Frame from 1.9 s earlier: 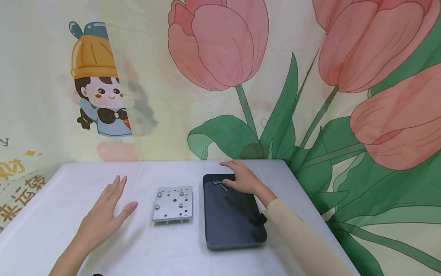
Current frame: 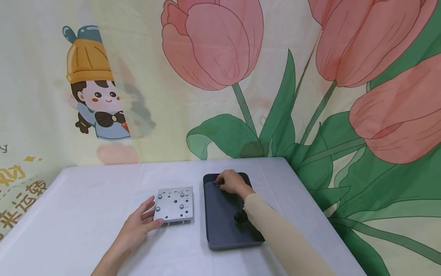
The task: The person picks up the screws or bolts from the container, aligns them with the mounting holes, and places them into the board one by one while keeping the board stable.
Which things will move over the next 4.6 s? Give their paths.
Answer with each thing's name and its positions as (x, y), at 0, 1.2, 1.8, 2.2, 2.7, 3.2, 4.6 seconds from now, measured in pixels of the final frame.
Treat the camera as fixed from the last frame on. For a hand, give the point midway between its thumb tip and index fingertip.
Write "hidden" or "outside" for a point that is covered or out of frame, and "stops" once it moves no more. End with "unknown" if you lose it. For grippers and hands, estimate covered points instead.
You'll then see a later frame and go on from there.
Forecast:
silver screw: (216, 183) (217, 181) (213, 177) (202, 177) (187, 178) (179, 182) (163, 189)
right hand: (216, 186) (215, 182) (210, 177) (198, 174) (184, 176) (176, 179) (161, 188)

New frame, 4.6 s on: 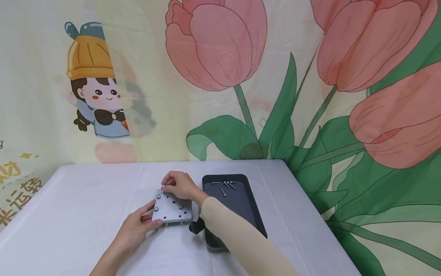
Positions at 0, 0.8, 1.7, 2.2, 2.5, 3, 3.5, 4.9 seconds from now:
right hand: (160, 188) (159, 191) (203, 171) (224, 181) (225, 186) (222, 192) (219, 198) (214, 193)

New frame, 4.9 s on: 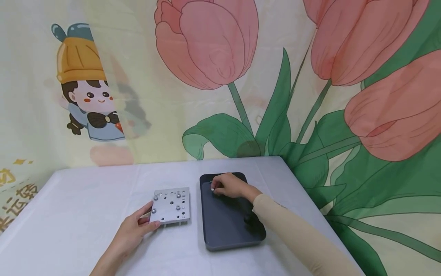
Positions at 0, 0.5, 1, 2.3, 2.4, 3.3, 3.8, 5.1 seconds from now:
silver screw: (213, 189) (203, 182) (185, 181) (171, 189) (171, 189) (172, 190) stops
right hand: (212, 192) (201, 183) (182, 180) (169, 189) (169, 189) (170, 191) (175, 187) (220, 179)

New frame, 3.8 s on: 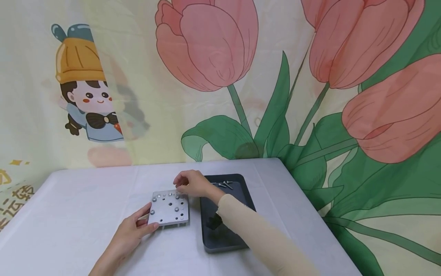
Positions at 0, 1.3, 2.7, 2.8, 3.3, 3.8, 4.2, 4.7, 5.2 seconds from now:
silver screw: (222, 185) (222, 185) (221, 189) (221, 189) (219, 184) (211, 176) (205, 176) (197, 178) (188, 182)
right hand: (174, 188) (219, 181) (220, 190) (219, 190) (218, 186) (209, 178) (203, 179) (195, 180) (185, 184)

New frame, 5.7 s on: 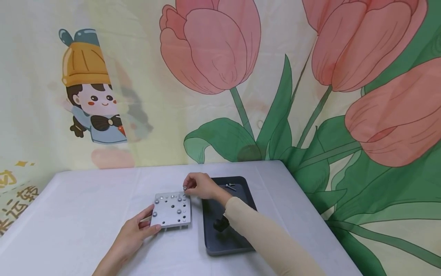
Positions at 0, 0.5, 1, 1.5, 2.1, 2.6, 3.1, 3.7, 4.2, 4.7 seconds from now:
silver screw: (230, 187) (230, 187) (230, 187) hidden hidden (228, 185) (227, 187) (226, 189) (226, 189) (221, 184)
right hand: (182, 191) (182, 193) (182, 194) (195, 182) (219, 179) (226, 185) (226, 189) (225, 191) (225, 190) (219, 187)

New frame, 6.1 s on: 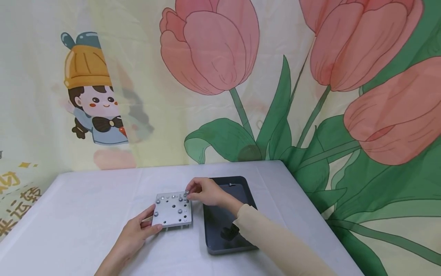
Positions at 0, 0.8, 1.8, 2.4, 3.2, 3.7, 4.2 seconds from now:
right hand: (185, 196) (182, 201) (189, 196) (213, 184) (212, 189) (213, 192) (213, 193)

